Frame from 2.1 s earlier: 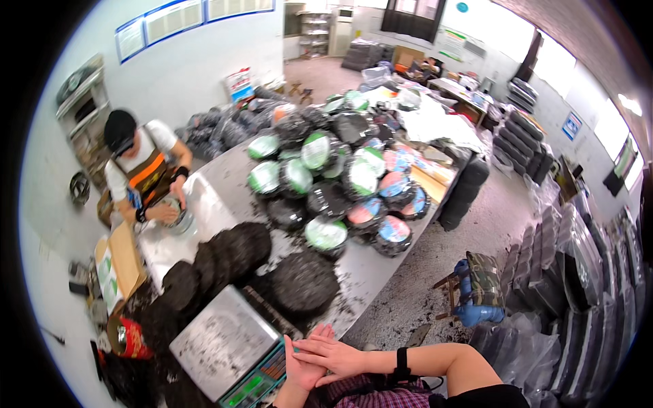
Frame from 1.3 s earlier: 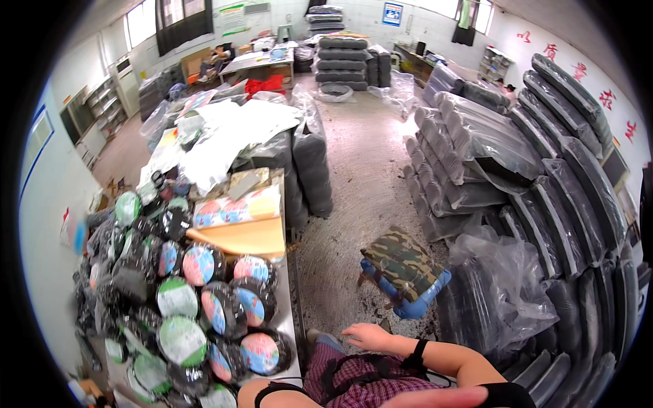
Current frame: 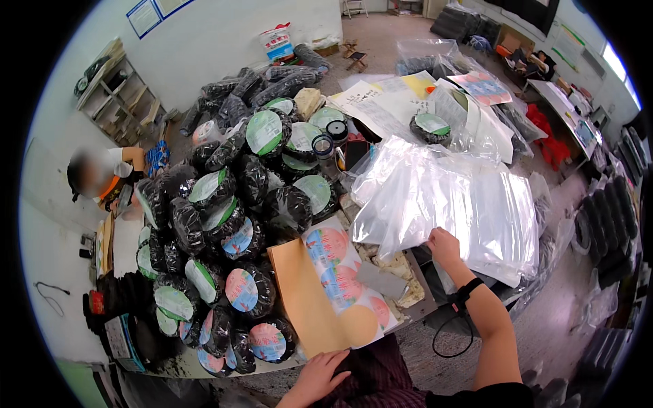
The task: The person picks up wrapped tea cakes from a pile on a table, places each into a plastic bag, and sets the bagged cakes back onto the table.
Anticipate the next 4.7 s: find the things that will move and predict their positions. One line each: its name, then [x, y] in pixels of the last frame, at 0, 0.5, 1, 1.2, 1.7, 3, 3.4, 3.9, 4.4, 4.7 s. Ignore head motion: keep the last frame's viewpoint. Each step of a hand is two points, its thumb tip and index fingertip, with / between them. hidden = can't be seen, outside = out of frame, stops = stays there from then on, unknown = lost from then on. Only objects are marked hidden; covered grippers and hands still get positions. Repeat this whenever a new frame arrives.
clear plastic bag: [428, 202] [440, 199] [530, 209] [517, 199] [482, 218] [473, 208] [453, 213] [445, 206] [447, 266] outside
left hand: [351, 375]/[348, 354] [371, 342]/[372, 327] [443, 295]/[444, 280] [475, 247]/[469, 225] [350, 210]/[353, 208] [371, 207]/[343, 206] [399, 248]/[397, 248] [401, 292]/[399, 287] [374, 343]/[394, 314] outside
right hand: [430, 242]/[433, 241] [486, 224]/[482, 226] [563, 202]/[562, 201] [489, 217]/[487, 209] [512, 276]/[518, 269] [560, 255]/[563, 255] [534, 243]/[538, 236] [445, 213]/[442, 216] [427, 327]/[431, 327] outside

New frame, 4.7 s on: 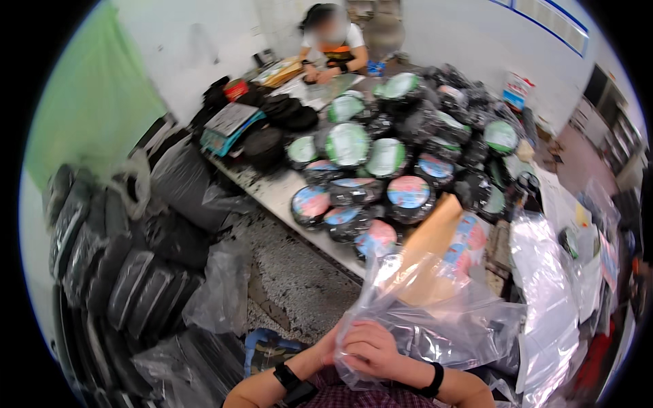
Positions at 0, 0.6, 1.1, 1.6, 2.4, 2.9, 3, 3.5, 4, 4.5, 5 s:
clear plastic bag: [428, 316] [235, 295] [268, 256] [298, 236] [330, 234] [330, 211] [331, 217] [312, 219] [338, 223] [346, 225] [344, 227]
left hand: [349, 319]/[369, 318] [248, 331]/[243, 335] [227, 272]/[229, 275] [271, 229]/[278, 227] [336, 233]/[330, 239] [352, 233]/[343, 243] [355, 236]/[347, 246] [340, 248]/[334, 254] [353, 240]/[346, 248] [359, 242]/[352, 248] [358, 244]/[352, 250]
right hand: [343, 356]/[348, 350] [251, 323]/[253, 319] [310, 224]/[310, 229] [352, 249]/[355, 249] [504, 225]/[511, 222] [522, 213]/[540, 218] [520, 212]/[539, 220] [520, 215]/[541, 218] [521, 210]/[539, 213] [436, 233]/[448, 218] [396, 249]/[402, 233]

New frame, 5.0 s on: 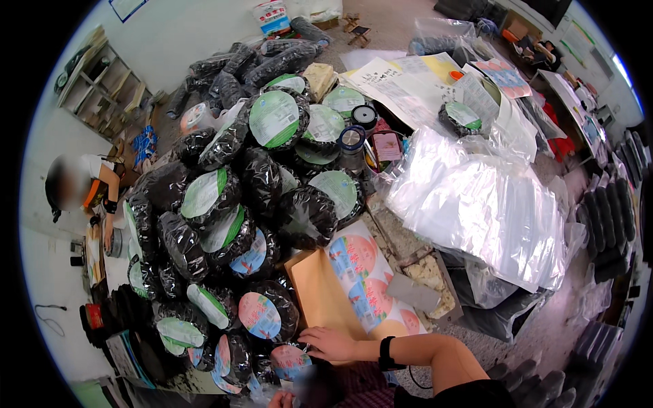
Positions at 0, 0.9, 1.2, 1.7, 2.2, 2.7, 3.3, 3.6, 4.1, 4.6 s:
clear plastic bag: [265, 396] outside outside outside hidden hidden outside outside outside outside
wrapped round tea cake: [291, 361] [319, 353] [330, 364] outside outside outside outside outside outside outside
wrapped round tea cake: [232, 357] [232, 357] [232, 357] [232, 357] [220, 375] outside outside outside outside outside
left hand: [288, 396]/[291, 397] outside outside outside outside outside outside outside outside outside
right hand: [312, 356]/[300, 339] [326, 354]/[339, 336] [338, 369]/[366, 346] outside [239, 389]/[226, 371] outside outside outside outside outside

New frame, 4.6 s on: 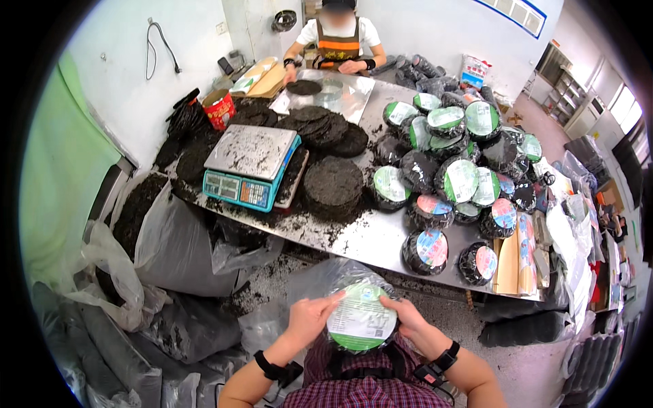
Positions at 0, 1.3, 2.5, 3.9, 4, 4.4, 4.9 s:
clear plastic bag: [337, 286] [394, 337] [411, 298] [408, 318] [404, 317] [423, 312] [404, 285]
wrapped round tea cake: [361, 288] [344, 307] [419, 300] hidden hidden hidden hidden
wrapped round tea cake: [361, 316] [357, 322] [417, 305] [406, 322] [401, 320] [417, 312] hidden
wrapped round tea cake: [477, 263] [477, 263] [473, 259] [465, 272] [463, 275] [478, 277] [393, 316]
wrapped round tea cake: [425, 251] [425, 251] [485, 259] [479, 274] [479, 279] [498, 278] [382, 336]
left hand: [338, 306]/[342, 298] [441, 372]/[476, 381] [396, 286]/[400, 289] [390, 299]/[390, 301] [384, 297]/[386, 298] [399, 290]/[406, 292] [398, 296]/[406, 290]
right hand: [382, 298]/[374, 300] [360, 309]/[347, 303] [490, 274]/[481, 273] [486, 290]/[476, 282] [486, 296]/[476, 287] [509, 294]/[499, 285] [398, 337]/[398, 306]

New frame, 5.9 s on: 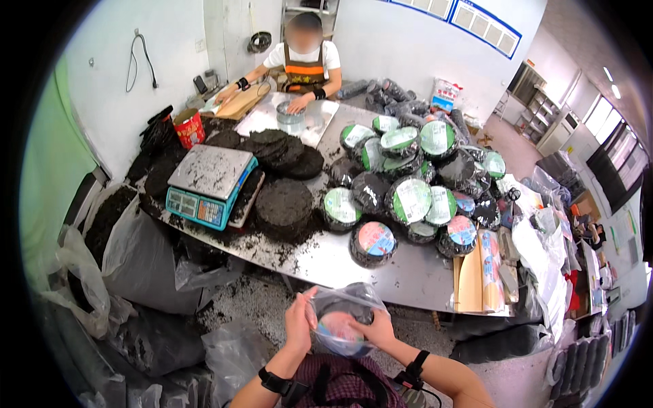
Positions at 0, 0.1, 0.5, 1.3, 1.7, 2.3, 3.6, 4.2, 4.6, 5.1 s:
clear plastic bag: [347, 316] [356, 317] [365, 314] [367, 344] [367, 355] [381, 356] [358, 307] [388, 297] [369, 289] [365, 284]
wrapped round tea cake: hidden hidden hidden [315, 310] [320, 320] [333, 316] hidden hidden hidden hidden
wrapped round tea cake: hidden hidden hidden [322, 317] [326, 328] [336, 323] hidden hidden hidden hidden
wrapped round tea cake: [345, 314] [350, 318] [345, 322] [339, 329] [337, 348] [352, 346] hidden hidden hidden hidden
wrapped round tea cake: [340, 330] [347, 335] [356, 323] [347, 337] [344, 358] [357, 355] hidden hidden hidden hidden
wrapped round tea cake: [373, 243] [373, 243] [373, 243] [373, 243] [373, 243] [373, 243] [463, 237] [463, 275] [372, 319] [390, 300]
wrapped round tea cake: [458, 235] [458, 235] [458, 235] [458, 235] [458, 235] [458, 235] [452, 238] [433, 262] [375, 300] [366, 288]
left hand: [300, 295]/[317, 291] [320, 295]/[333, 293] [372, 315]/[390, 308] [433, 369]/[450, 369] [430, 366]/[449, 367] [435, 366]/[457, 365] [343, 295]/[339, 302] [357, 274]/[368, 276] [384, 290]/[388, 288] [350, 271]/[354, 269]
right hand: [351, 324]/[368, 309] [348, 331]/[363, 311] [369, 302]/[365, 301] [372, 320]/[363, 329] [361, 352]/[365, 344] [372, 348]/[385, 335] [470, 250]/[463, 252] [478, 290]/[457, 280] [380, 322]/[380, 302] [401, 292]/[389, 287]

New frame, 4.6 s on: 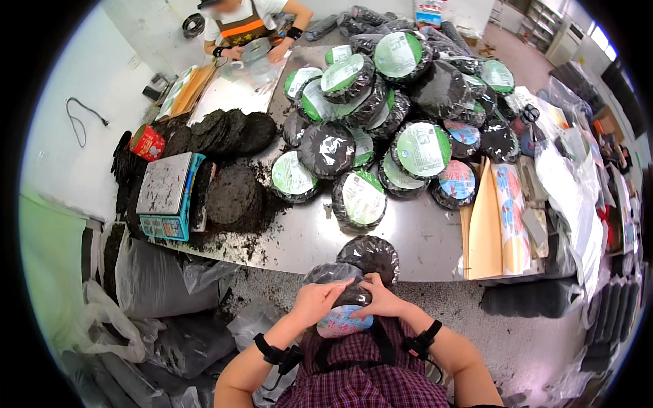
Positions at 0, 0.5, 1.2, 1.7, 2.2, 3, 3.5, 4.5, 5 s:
clear plastic bag: [333, 280] [320, 281] [304, 332] [315, 331] [362, 326] [386, 326] [372, 341] [359, 301] [355, 301]
wrapped round tea cake: hidden hidden [289, 340] [283, 337] [311, 321] [338, 315] hidden hidden hidden
wrapped round tea cake: [344, 314] [353, 291] [319, 371] [318, 347] [351, 332] [383, 328] [365, 345] hidden hidden
wrapped round tea cake: [345, 291] [314, 273] [295, 364] [293, 347] [333, 325] [355, 328] [345, 339] hidden hidden
wrapped round tea cake: [461, 138] [461, 138] [461, 138] [461, 138] [461, 138] [461, 138] [461, 138] [461, 138] [466, 169]
left hand: [344, 287]/[353, 280] [288, 277]/[298, 269] [308, 363]/[314, 349] [344, 357]/[348, 344] [397, 375]/[413, 357] [444, 381]/[464, 368] [415, 372]/[437, 360] [327, 302]/[338, 301] [336, 304]/[332, 301]
right hand: [354, 317]/[359, 286] [370, 283]/[365, 268] [340, 355]/[340, 331] [357, 326]/[353, 327] [382, 314]/[387, 306] [414, 315]/[405, 313] [376, 335]/[378, 329] [456, 162]/[466, 165] [475, 179]/[474, 183]

